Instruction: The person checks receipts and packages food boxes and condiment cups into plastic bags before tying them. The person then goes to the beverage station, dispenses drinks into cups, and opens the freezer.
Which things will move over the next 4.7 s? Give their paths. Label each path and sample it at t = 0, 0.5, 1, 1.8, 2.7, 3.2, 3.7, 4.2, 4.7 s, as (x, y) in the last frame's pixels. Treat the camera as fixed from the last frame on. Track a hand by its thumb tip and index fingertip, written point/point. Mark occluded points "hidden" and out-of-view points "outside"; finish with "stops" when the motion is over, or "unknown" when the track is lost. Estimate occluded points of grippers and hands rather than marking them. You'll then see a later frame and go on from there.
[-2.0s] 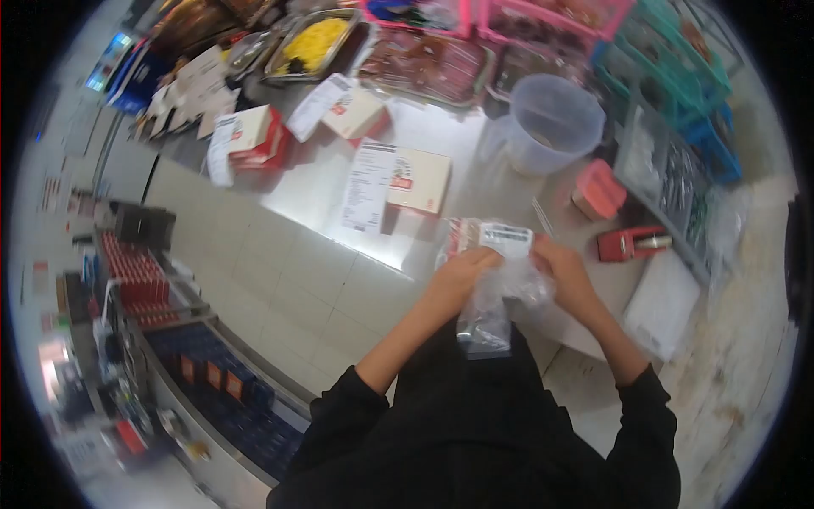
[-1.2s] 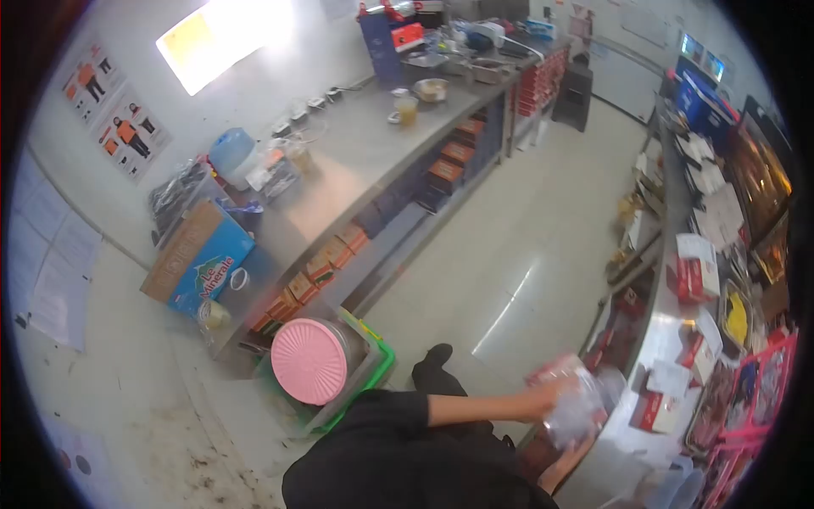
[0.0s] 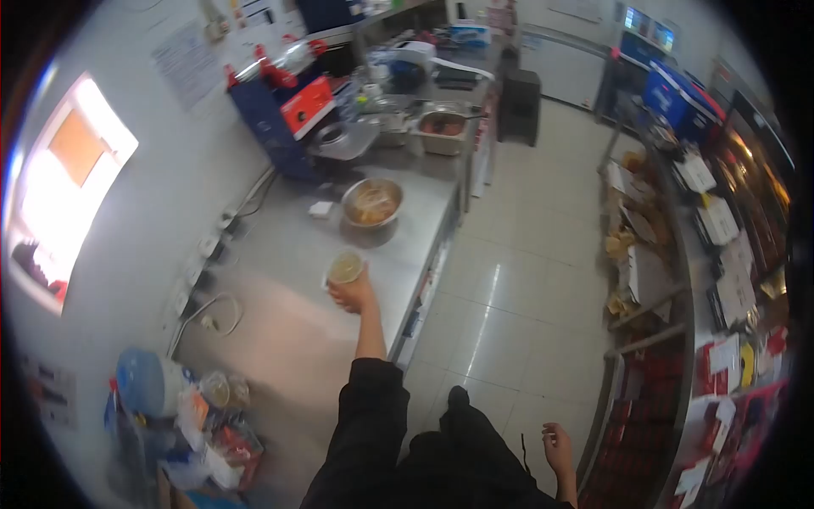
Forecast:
sealed plastic cup of yellowish drink: (346, 271) (527, 434) outside hidden hidden hidden hidden hidden hidden
left hand: (364, 265)/(327, 281) (524, 448)/(523, 428) outside unknown
right hand: (546, 435)/(545, 426) outside/(536, 506) unknown

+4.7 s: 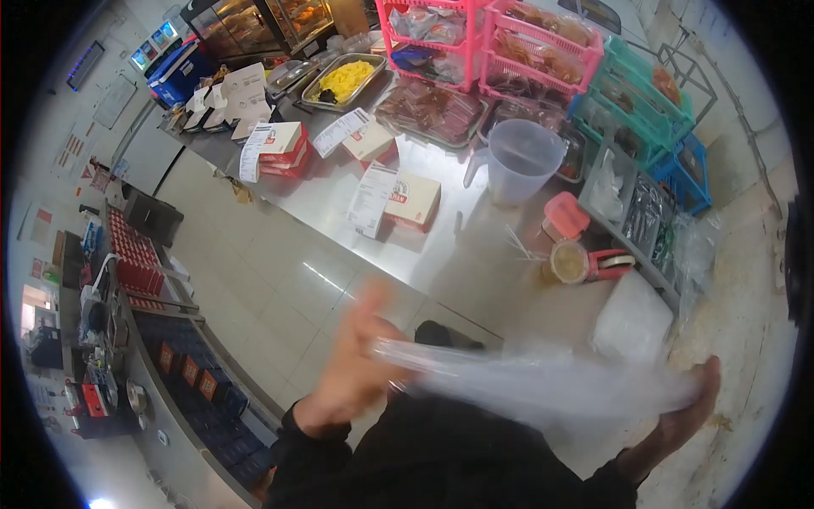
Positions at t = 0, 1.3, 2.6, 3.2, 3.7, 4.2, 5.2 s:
large clear plastic carrier bag: (541, 386) (465, 268) (442, 273) (497, 292) (475, 276) (484, 261) (531, 245)
cream and red food box with receipt: (401, 200) (401, 200) (406, 198) (426, 262) (478, 297) (486, 277) (487, 270)
left hand: (423, 370)/(391, 310) (463, 298)/(466, 276) (410, 286)/(413, 275) (456, 292)/(447, 259) (423, 313)/(420, 264) (422, 284)/(387, 236) (432, 229)/(433, 246)
right hand: (701, 386)/(692, 376) (478, 294)/(494, 276) (377, 215)/(367, 172) (445, 282)/(409, 214) (462, 309)/(456, 261) (468, 286)/(456, 244) (636, 168)/(634, 166)

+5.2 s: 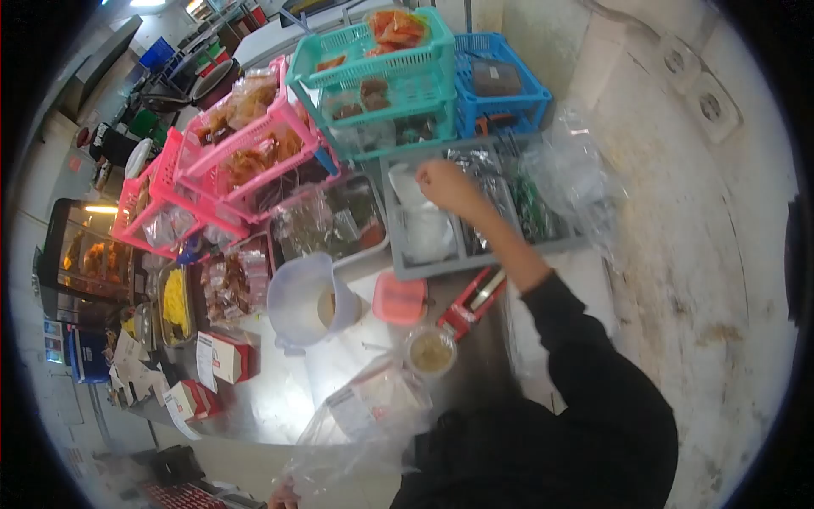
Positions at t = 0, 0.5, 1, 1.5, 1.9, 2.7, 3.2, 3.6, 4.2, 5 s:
large clear plastic carrier bag: (359, 426) (368, 403) (360, 421) (351, 440) (334, 470) (316, 483) (314, 504) (326, 499) (326, 490) (355, 465)
black straw with folded plastic glove: hidden hidden hidden hidden (489, 132) (415, 354) (372, 459) (372, 453) (354, 468) (360, 466)
left hand: (283, 490)/(295, 493) (276, 470)/(276, 469) unknown
right hand: (415, 197)/(413, 194) (416, 180)/(421, 178) unknown

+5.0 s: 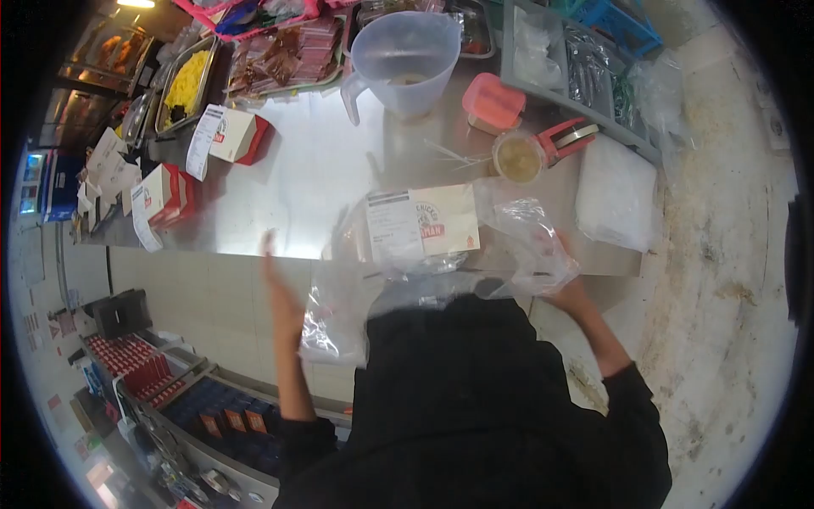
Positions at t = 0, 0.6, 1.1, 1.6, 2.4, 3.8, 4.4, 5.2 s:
large clear plastic carrier bag: (430, 248) (418, 219) (437, 251) (424, 247) (377, 214) (384, 269) (397, 244) (386, 231)
cream and red food box with receipt: (424, 223) (424, 223) (419, 214) (432, 218) (448, 234) (395, 224) (377, 218) (383, 212)
left hand: (335, 296)/(265, 252) (385, 219)/(380, 207) (412, 270)/(408, 223) (397, 249)/(381, 191) (457, 269)/(479, 232) (377, 230)/(385, 224) (370, 233)/(371, 221) (365, 227)/(377, 215)
right hand: (525, 278)/(543, 229) (439, 227)/(440, 199) (412, 253)/(405, 228) (420, 273)/(420, 261) (358, 236)/(343, 192) (379, 204)/(332, 203) (433, 143)/(432, 145) (449, 194)/(445, 182)

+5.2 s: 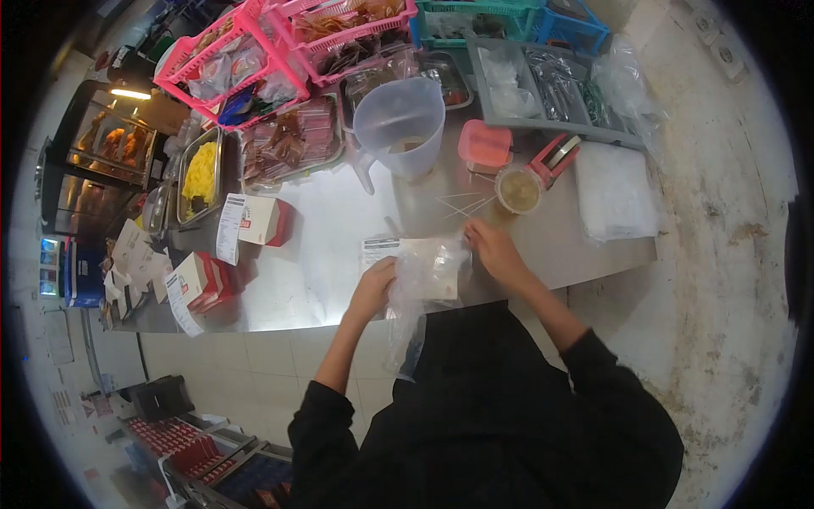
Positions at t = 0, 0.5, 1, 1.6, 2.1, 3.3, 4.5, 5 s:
large clear plastic carrier bag: (420, 282) (398, 243) (393, 239) (382, 261) (400, 275) (391, 237) stops
cream and red food box with receipt: (413, 267) (426, 243) (423, 240) (428, 237) (425, 238) (408, 241) stops
thin white cable tie: (466, 238) (425, 253) (425, 250) (425, 246) (420, 247) hidden hidden hidden
crumpled clear pack of plastic bags: (628, 84) (628, 84) (628, 84) hidden hidden (620, 83) (573, 54) (571, 58)
left hand: (401, 283)/(409, 270) (415, 253)/(414, 248) (417, 254)/(409, 245) (415, 253)/(414, 250) (412, 260)/(411, 253) (477, 226)/(437, 255) (606, 111)/(613, 75) (658, 165)/(645, 150)
right hand: (467, 237)/(461, 227) (428, 261)/(432, 256) (427, 259)/(428, 251) (425, 252)/(425, 257) (423, 248)/(426, 249) (626, 115)/(627, 103) (654, 64)/(655, 69) (684, 131)/(657, 136)

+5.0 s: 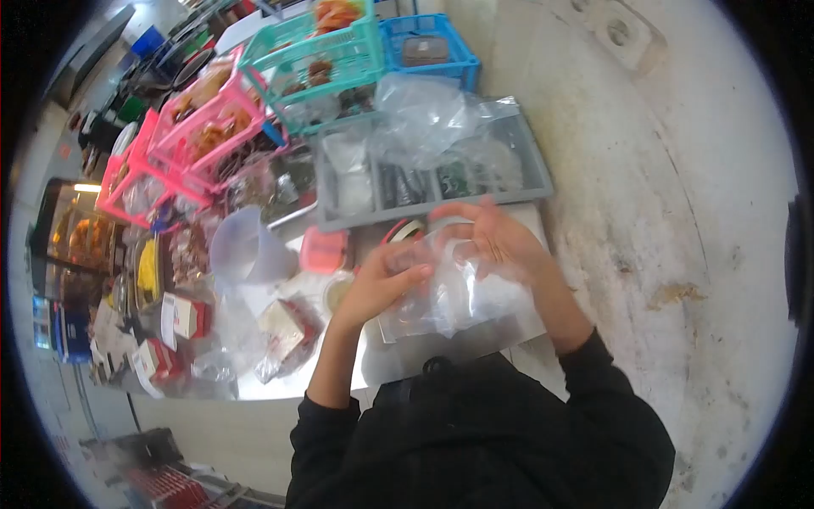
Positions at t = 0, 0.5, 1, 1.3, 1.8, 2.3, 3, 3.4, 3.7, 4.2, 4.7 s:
narrow clear plastic cup bag: (448, 274) (339, 393) (309, 410) (300, 411) (307, 408) (333, 376) (329, 395) (337, 403) (345, 413) (350, 386) (368, 366)
left hand: (433, 281)/(432, 255) (321, 391)/(321, 389) (332, 427)/(324, 427) (313, 427)/(315, 428) (305, 416)/(293, 410) (324, 397)/(319, 382) (340, 401)/(334, 387) (340, 415)/(334, 395) (336, 410)/(335, 399) (332, 386)/(321, 385) (346, 372)/(334, 366)
right hand: (473, 223)/(432, 240) (365, 382)/(364, 380) (338, 423)/(338, 420) (316, 433)/(321, 431) (331, 410)/(331, 410) (357, 378)/(362, 363) (340, 401)/(344, 394) (347, 401)/(351, 391) (351, 402)/(358, 393) (372, 368)/(378, 363) (375, 356)/(389, 349)

